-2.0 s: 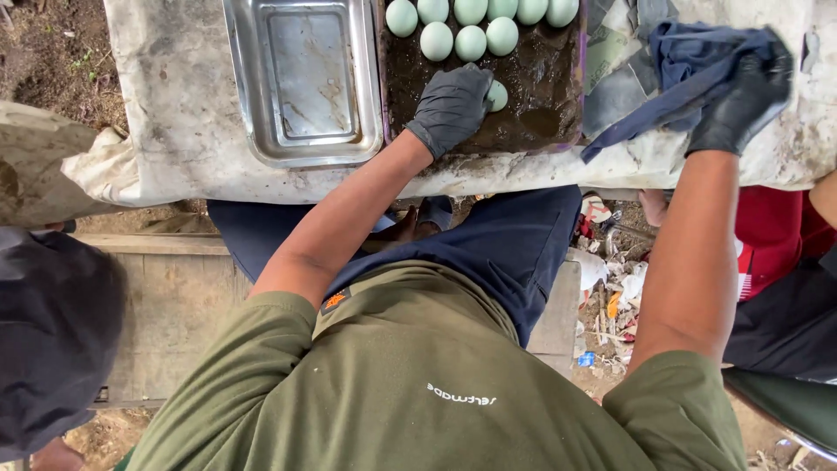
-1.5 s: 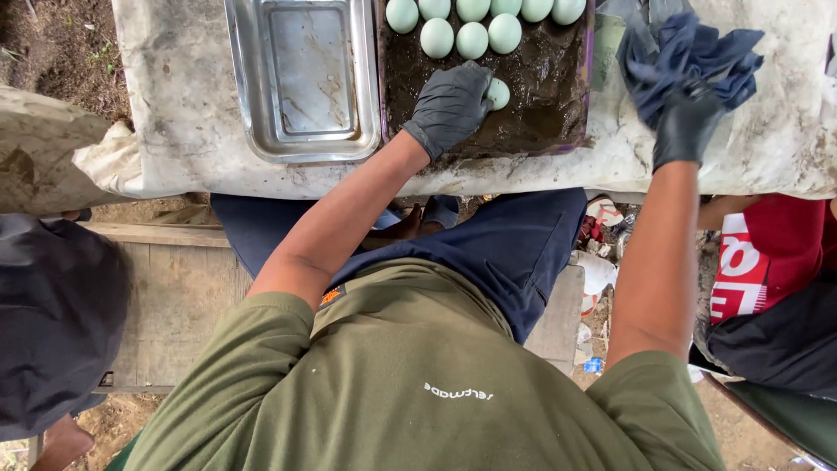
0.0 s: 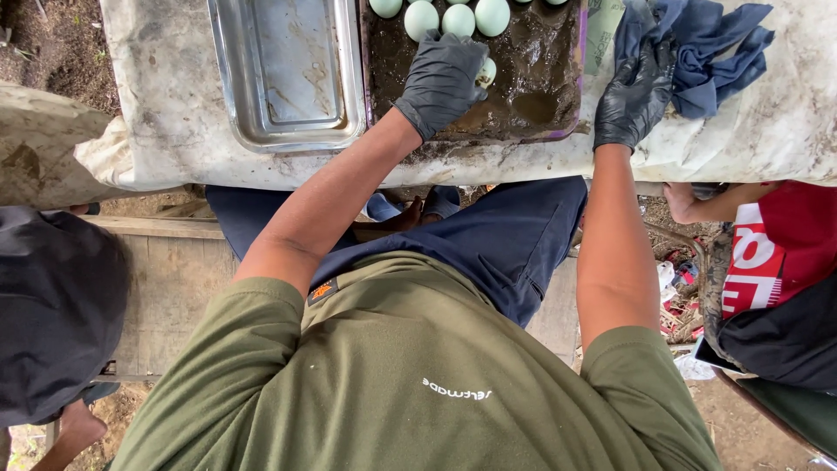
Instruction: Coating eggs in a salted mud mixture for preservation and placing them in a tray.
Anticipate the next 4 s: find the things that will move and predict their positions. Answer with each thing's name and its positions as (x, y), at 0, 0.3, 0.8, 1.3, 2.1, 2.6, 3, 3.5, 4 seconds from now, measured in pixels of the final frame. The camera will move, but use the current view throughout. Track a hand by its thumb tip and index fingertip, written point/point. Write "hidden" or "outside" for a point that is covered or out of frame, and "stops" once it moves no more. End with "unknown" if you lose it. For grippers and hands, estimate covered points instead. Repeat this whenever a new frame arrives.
pale green duck egg: (483, 72) (488, 93) (486, 75) (479, 86) (454, 78) (493, 82) (510, 73) (411, 78) (473, 97)
left hand: (484, 89)/(475, 60) (478, 93)/(473, 87) (484, 88)/(473, 71) (464, 85)/(466, 82) (439, 75)/(445, 69) (494, 88)/(490, 73) (505, 86)/(503, 63) (429, 91)/(425, 80) (477, 112)/(474, 92)
right hand: (633, 60)/(646, 45) (633, 61)/(645, 48) (637, 60)/(657, 51) (632, 78)/(655, 59) (624, 73)/(650, 74) (650, 77)/(671, 74) (647, 69)/(677, 72) (641, 70)/(655, 55) (660, 81)/(658, 57)

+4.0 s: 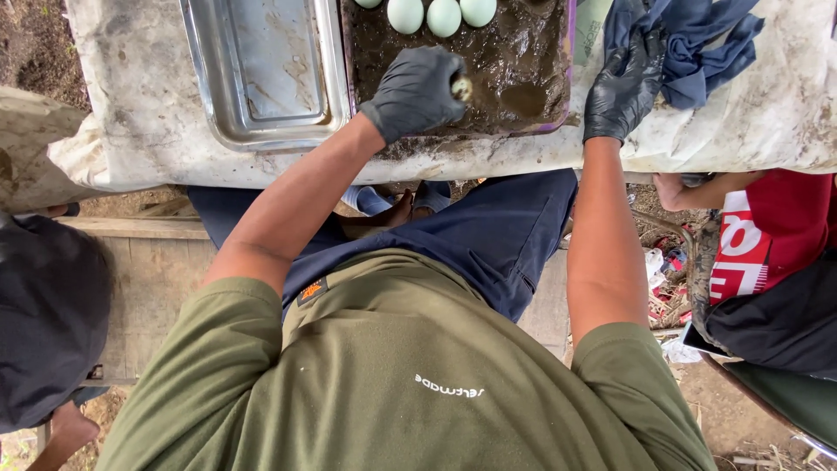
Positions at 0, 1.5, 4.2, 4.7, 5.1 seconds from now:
pale green duck egg: (460, 88) (477, 60) (468, 76) (468, 68) (471, 62)
left hand: (465, 103)/(462, 82) (480, 62)/(467, 56) (463, 73)/(462, 59) (479, 83)/(454, 57) (467, 63)/(457, 52)
right hand: (652, 68)/(650, 42) (648, 77)/(652, 47) (639, 56)/(646, 37) (655, 62)/(654, 34) (652, 59)/(655, 42)

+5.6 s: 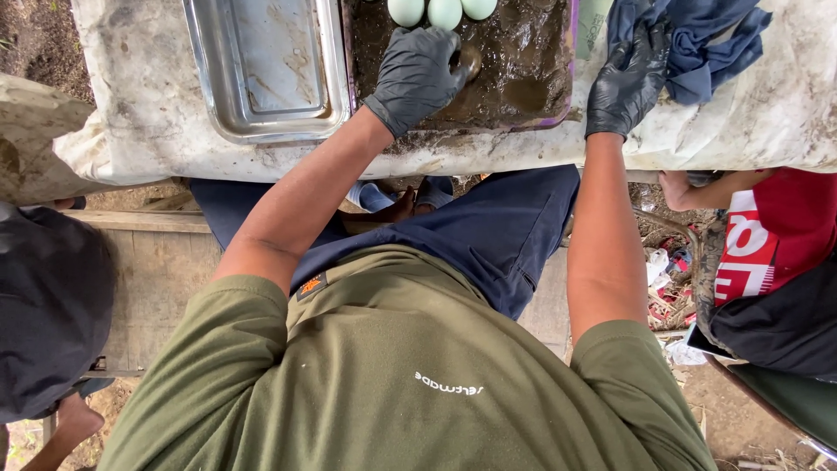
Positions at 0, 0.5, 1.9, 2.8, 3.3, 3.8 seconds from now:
pale green duck egg: (467, 59) (437, 76) (454, 82) (447, 88) stops
left hand: (477, 59)/(453, 70) (436, 65)/(427, 70) (461, 86)/(452, 77) (443, 98)/(444, 72) (458, 86)/(441, 79) (450, 107)/(445, 85)

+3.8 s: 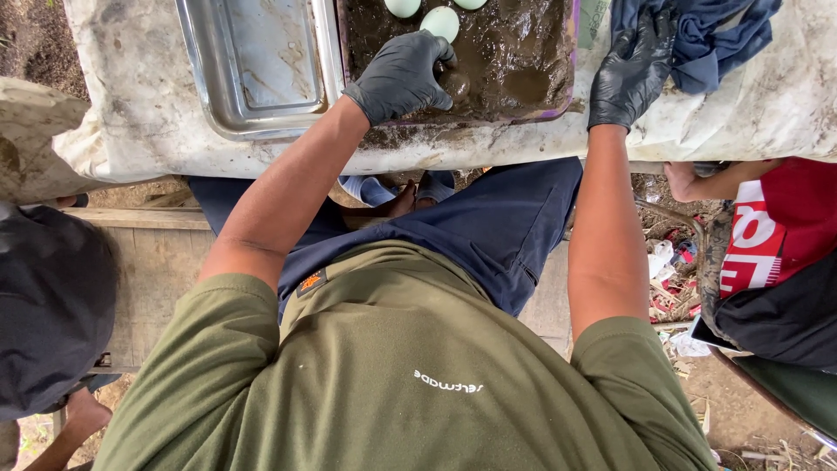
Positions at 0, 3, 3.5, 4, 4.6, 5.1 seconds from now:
pale green duck egg: (439, 25) (441, 21) (442, 52) (438, 44) (451, 74) (436, 71)
left hand: (451, 102)/(446, 79) (441, 27)/outside (437, 60)/(447, 27) (447, 42)/(446, 32) (449, 63)/(453, 60) (441, 73)/(433, 60)
right hand: (664, 50)/(662, 21) (656, 42)/(667, 27) (664, 52)/(675, 29) (637, 42)/(649, 22) (647, 39)/(656, 20) (657, 44)/(661, 19)

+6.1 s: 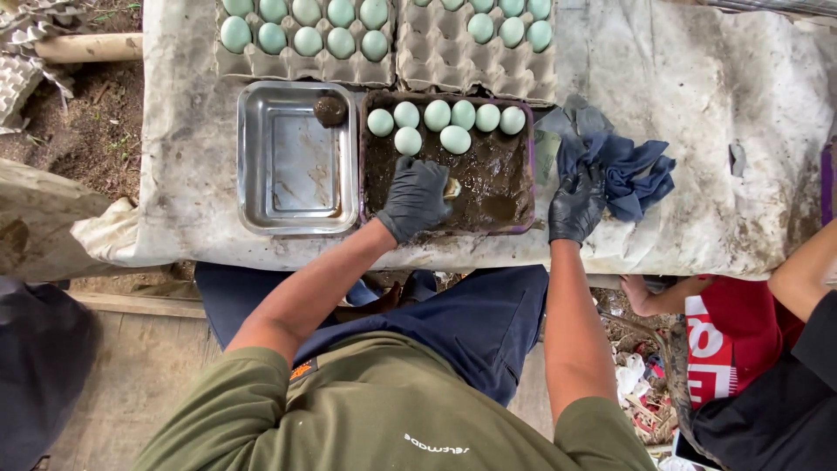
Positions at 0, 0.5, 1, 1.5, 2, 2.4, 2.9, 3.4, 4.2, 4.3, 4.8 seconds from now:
left hand: (445, 192)/(436, 183) (463, 203)/(459, 183) (448, 205)/(445, 178) (448, 206)/(447, 184) (436, 208)/(433, 183) (446, 210)/(448, 183) (453, 208)/(451, 178) (460, 197)/(450, 181) (452, 208)/(451, 180) (454, 208)/(452, 179) (458, 209)/(461, 186)

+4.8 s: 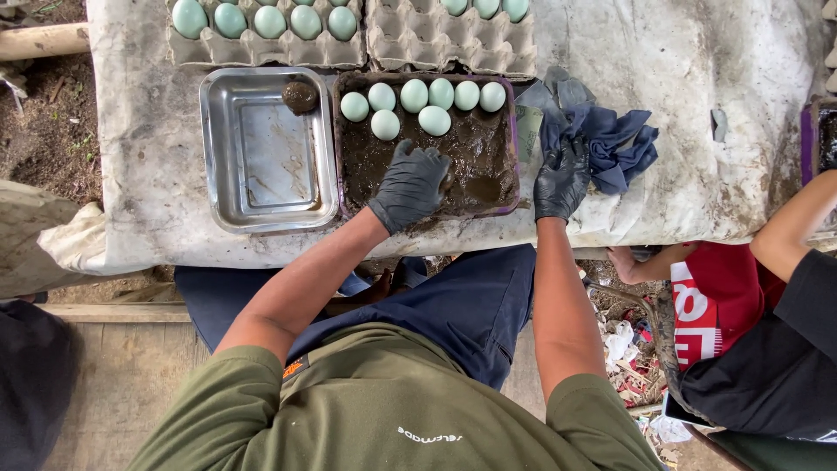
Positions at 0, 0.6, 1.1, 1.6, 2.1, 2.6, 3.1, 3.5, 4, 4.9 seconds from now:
left hand: (442, 192)/(443, 167) (444, 174)/(440, 150) (436, 174)/(441, 151) (434, 181)/(439, 159) (439, 186)/(437, 157) (457, 179)/(457, 150) (449, 177)/(453, 150) (445, 177)/(443, 157) (437, 170)/(433, 159) (446, 179)/(417, 175)

